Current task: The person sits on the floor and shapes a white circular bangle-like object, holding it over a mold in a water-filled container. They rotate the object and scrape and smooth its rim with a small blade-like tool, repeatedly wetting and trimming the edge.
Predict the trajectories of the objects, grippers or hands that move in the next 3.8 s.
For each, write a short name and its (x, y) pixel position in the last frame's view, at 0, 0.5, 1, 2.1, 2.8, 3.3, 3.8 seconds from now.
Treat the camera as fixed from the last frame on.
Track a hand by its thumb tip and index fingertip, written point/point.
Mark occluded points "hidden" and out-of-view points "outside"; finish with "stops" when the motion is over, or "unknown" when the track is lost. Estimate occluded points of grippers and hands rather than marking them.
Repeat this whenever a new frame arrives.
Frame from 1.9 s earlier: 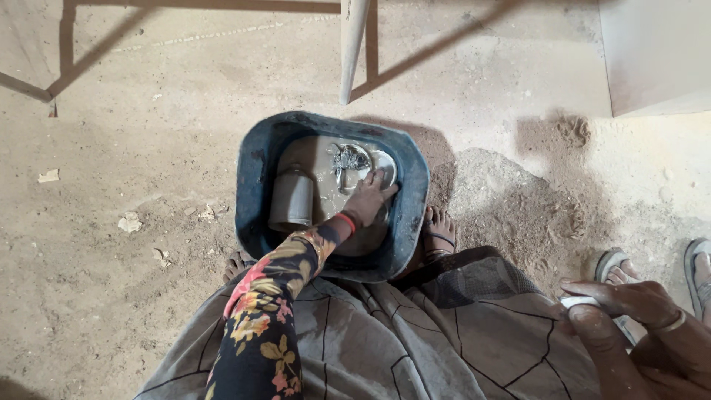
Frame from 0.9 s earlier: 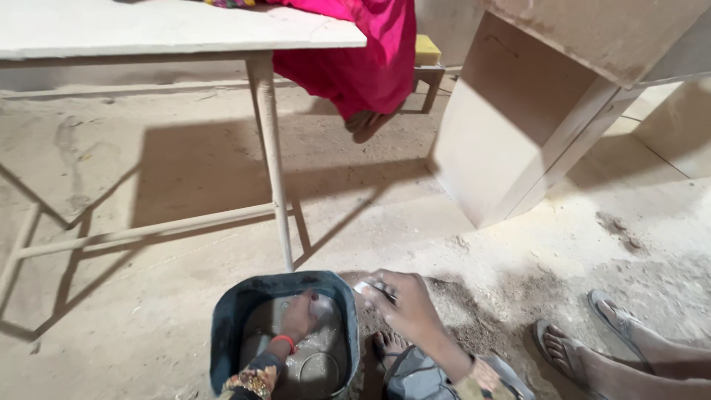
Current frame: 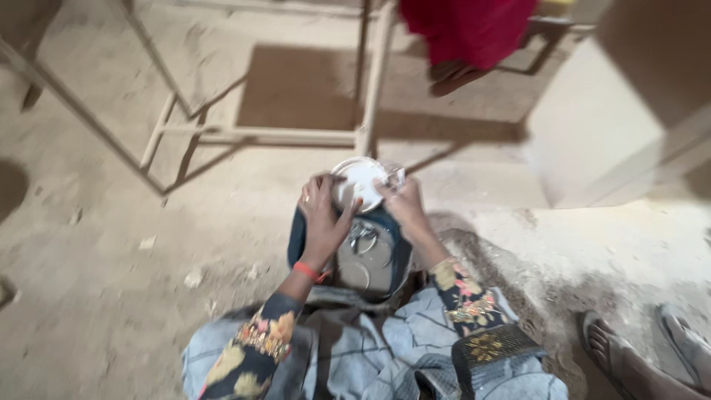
white round lid with center knob: (360, 184) (371, 190) (375, 191) (369, 215) (368, 213) (352, 199) (371, 205)
small blade tool with white wrap: (397, 178) (408, 181) (415, 184) (387, 182) hidden hidden hidden
left hand: (358, 204)/(341, 182) (347, 181)/(346, 184) (360, 182)/(365, 169) (348, 171)/(388, 196) (352, 172)/(383, 199) (331, 159)/(366, 186) (350, 178)/(373, 181)
right hand: (373, 181)/(374, 172) (388, 188)/(387, 164) (392, 191)/(394, 182) (383, 187)/(379, 187) (387, 195)/(384, 196) (395, 200)/(392, 206) (399, 189)/(398, 181)

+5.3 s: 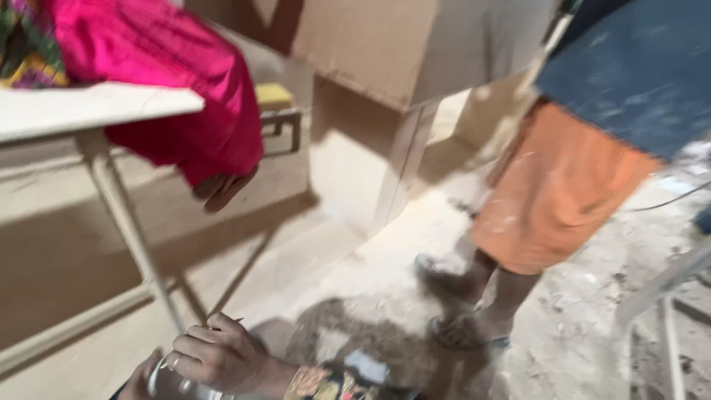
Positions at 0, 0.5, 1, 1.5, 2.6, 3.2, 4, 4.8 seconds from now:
white round lid with center knob: (178, 381) (188, 380) (199, 379) (204, 395) (211, 381) (216, 377) (216, 363) (230, 353)
left hand: (162, 323)/(180, 320) (191, 297)/(211, 294) (177, 315)/(201, 307) (188, 332)/(217, 339) (177, 347)/(204, 349) (185, 339)/(220, 350) (180, 333)/(218, 333) (200, 329)/(227, 323)
right hand: (186, 360)/(187, 360) (188, 374)/(182, 371) (186, 358)/(186, 358) outside (217, 335)/(216, 335) (216, 339)/(211, 335) (228, 321)/(219, 321) (234, 322)/(232, 319)

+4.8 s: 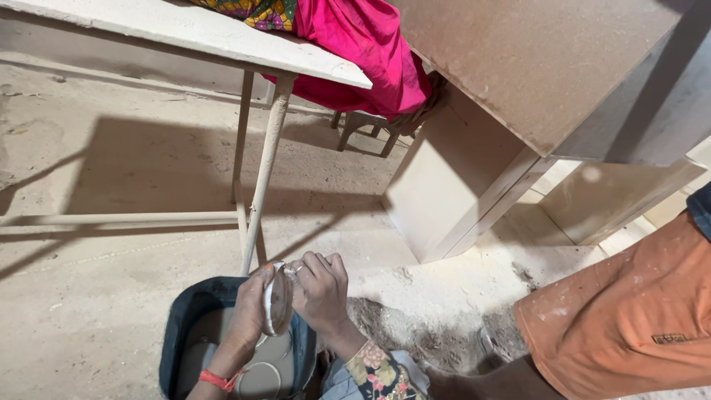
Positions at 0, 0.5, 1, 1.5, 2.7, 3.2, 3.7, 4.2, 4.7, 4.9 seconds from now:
white round lid with center knob: (278, 300) (285, 274) (281, 271) (288, 279) (270, 271) (270, 284) (265, 308) hidden hidden hidden
small blade tool with white wrap: hidden hidden hidden hidden (291, 283) (329, 263) (361, 285) (401, 314) (414, 327) (418, 328)
left hand: (265, 267)/(284, 274) (286, 271)/(283, 249) (284, 273)/(281, 249) (293, 278)/(290, 252) (269, 269)/(268, 244) (240, 257)/(264, 253) (261, 286)/(274, 284) (275, 378)/(270, 348) outside/(282, 367) (281, 395)/(282, 366)
right hand: (296, 275)/(295, 272) (289, 275)/(293, 275) (284, 287)/(284, 286) (287, 281)/(293, 275) (280, 287)/(282, 286) (320, 267)/(322, 265) (355, 285)/(358, 287) (392, 312)/(395, 309) (413, 331)/(415, 324) (414, 333)/(417, 326)

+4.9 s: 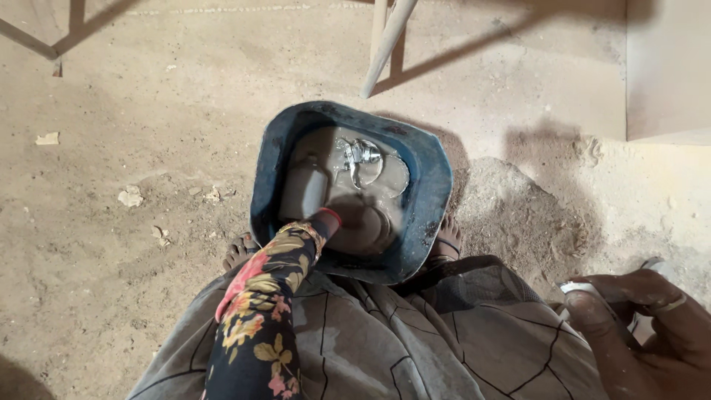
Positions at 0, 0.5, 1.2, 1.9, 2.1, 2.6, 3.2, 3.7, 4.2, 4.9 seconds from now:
white round lid with center knob: (368, 229) (368, 229) (366, 228) (366, 228) (366, 225) (360, 147) (340, 157) (380, 174) (398, 173) (413, 157)
small blade tool with white wrap: (587, 292) (546, 269) (493, 225) (516, 278) (527, 252) (454, 155) (391, 121) (431, 117) hidden hidden
left hand: (376, 223)/(384, 197) (392, 224)/(382, 187) (381, 223)/(377, 209) (387, 206)/(386, 199) (379, 203)/(376, 199) (346, 132)/(350, 89) (318, 76)/(365, 76) (356, 64)/(402, 93) (403, 85)/(421, 83) (414, 87)/(420, 62)
right hand: (576, 296)/(587, 288) (534, 261)/(536, 255) (481, 230)/(492, 215) (497, 273)/(504, 272) (515, 243)/(514, 243) (443, 158)/(450, 147) (373, 128)/(370, 102) (435, 125)/(438, 120) (447, 133)/(433, 118) (440, 140)/(425, 149)

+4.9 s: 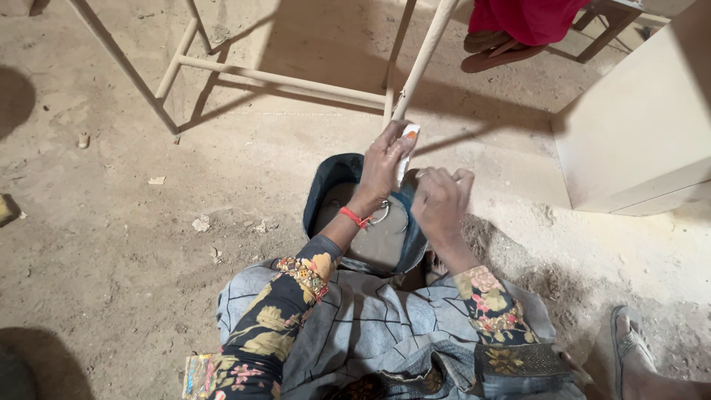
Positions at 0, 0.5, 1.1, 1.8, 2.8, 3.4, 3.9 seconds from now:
white round lid with center knob: (405, 154) (416, 159) (421, 154) (427, 152) (394, 157) (389, 156) (388, 160)
left hand: (407, 139)/(410, 130) (414, 146)/(428, 131) (427, 148)/(435, 122) (428, 145)/(431, 113) (395, 147)/(403, 126) (377, 127)/(394, 134) (384, 141)/(395, 129)
right hand: (425, 178)/(416, 185) (441, 169)/(435, 165) (447, 170)/(438, 170) (441, 165)/(440, 170) (408, 197)/(397, 189) (418, 168)/(412, 161) (407, 191)/(401, 184)

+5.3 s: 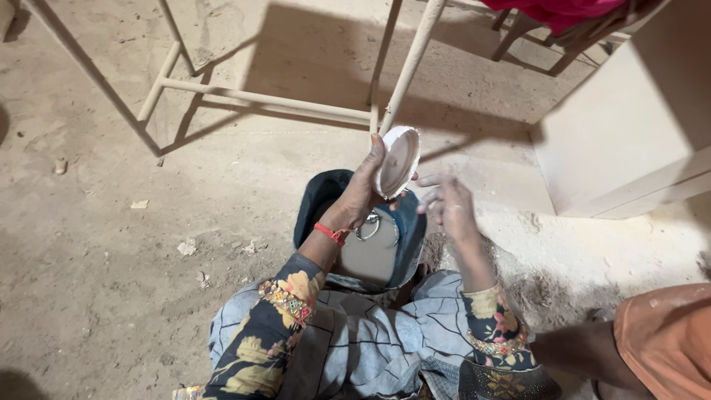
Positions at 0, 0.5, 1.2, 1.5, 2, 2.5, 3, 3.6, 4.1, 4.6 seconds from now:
white round lid with center knob: (398, 162) (400, 164) (414, 167) (419, 163) (418, 166) (432, 167) (426, 162) (429, 164) (428, 164) (420, 165)
left hand: (375, 139)/(412, 151) (382, 137)/(407, 145) (409, 149)/(424, 167) (412, 150)/(425, 166) (409, 149)/(428, 154) (430, 163)/(426, 151) (419, 157)/(422, 146) (424, 162)/(426, 149) (421, 159)/(425, 147) (415, 161)/(423, 147)
right hand: (439, 175)/(421, 183) (441, 183)/(444, 176) (420, 194)/(410, 190) (432, 180)/(424, 179) (436, 179)/(425, 175) (421, 178)/(422, 179) (422, 183)/(420, 181) (440, 172)/(436, 175) (437, 180)/(429, 185) (416, 194)/(410, 197)

